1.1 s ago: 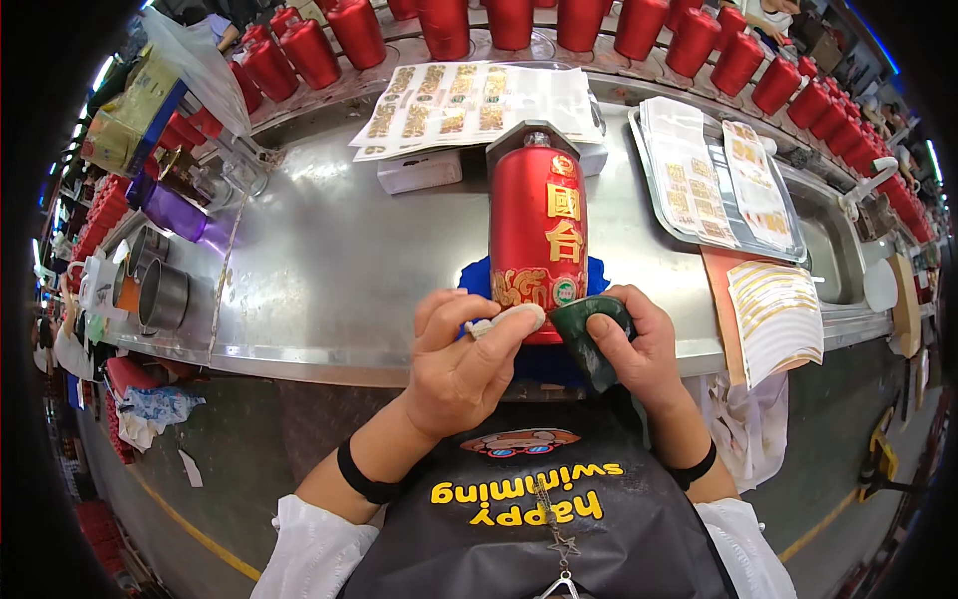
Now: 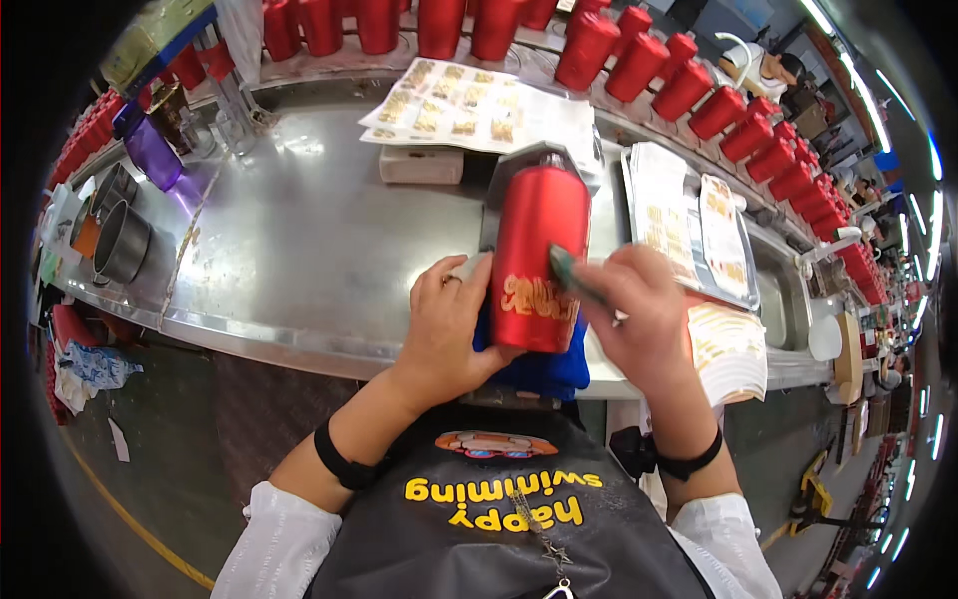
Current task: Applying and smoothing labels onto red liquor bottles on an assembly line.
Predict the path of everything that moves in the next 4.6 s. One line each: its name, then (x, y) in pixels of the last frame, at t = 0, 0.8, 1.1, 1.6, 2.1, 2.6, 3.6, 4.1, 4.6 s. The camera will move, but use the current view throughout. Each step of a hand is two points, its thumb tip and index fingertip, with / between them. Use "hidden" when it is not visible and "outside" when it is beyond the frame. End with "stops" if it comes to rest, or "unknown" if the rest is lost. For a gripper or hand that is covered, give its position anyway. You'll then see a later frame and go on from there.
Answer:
dark green squeegee card: (569, 274) (570, 369) (696, 321) (650, 281) hidden hidden hidden (676, 316) (612, 320)
thin gold decal strip: hidden hidden hidden hidden hidden hidden hidden (623, 337) (563, 345)
left hand: (523, 341)/(497, 254) (520, 347)/(508, 247) (517, 348)/(494, 241) (529, 357)/(495, 244) (506, 345)/(475, 239) (515, 346)/(465, 236) (511, 334)/(465, 231) (519, 351)/(489, 246) (524, 339)/(538, 241)
right hand: (561, 329)/(565, 305) (576, 366)/(579, 337) (704, 314)/(702, 283) (658, 302)/(642, 264) (697, 315)/(689, 287) (740, 339)/(730, 323) (710, 320)/(711, 313) (655, 357)/(658, 349) (581, 380)/(588, 366)

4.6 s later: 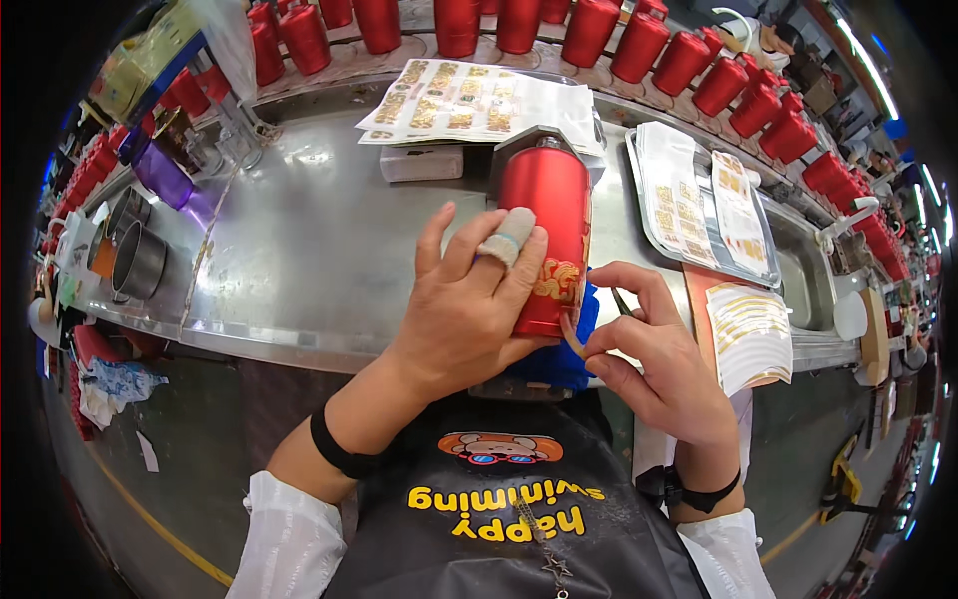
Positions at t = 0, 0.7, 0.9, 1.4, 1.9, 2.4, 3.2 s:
thin gold decal strip: (570, 332) (545, 326) (543, 326) (545, 327) (545, 328) (556, 333) (547, 329)
left hand: (534, 329)/(536, 227) (507, 322)/(490, 317) (513, 314)/(486, 270) (517, 321)/(503, 267) (512, 332)/(502, 326) (537, 335)/(533, 320) (519, 320)/(494, 289)
right hand: (592, 368)/(598, 354) (574, 343)/(583, 337) stops

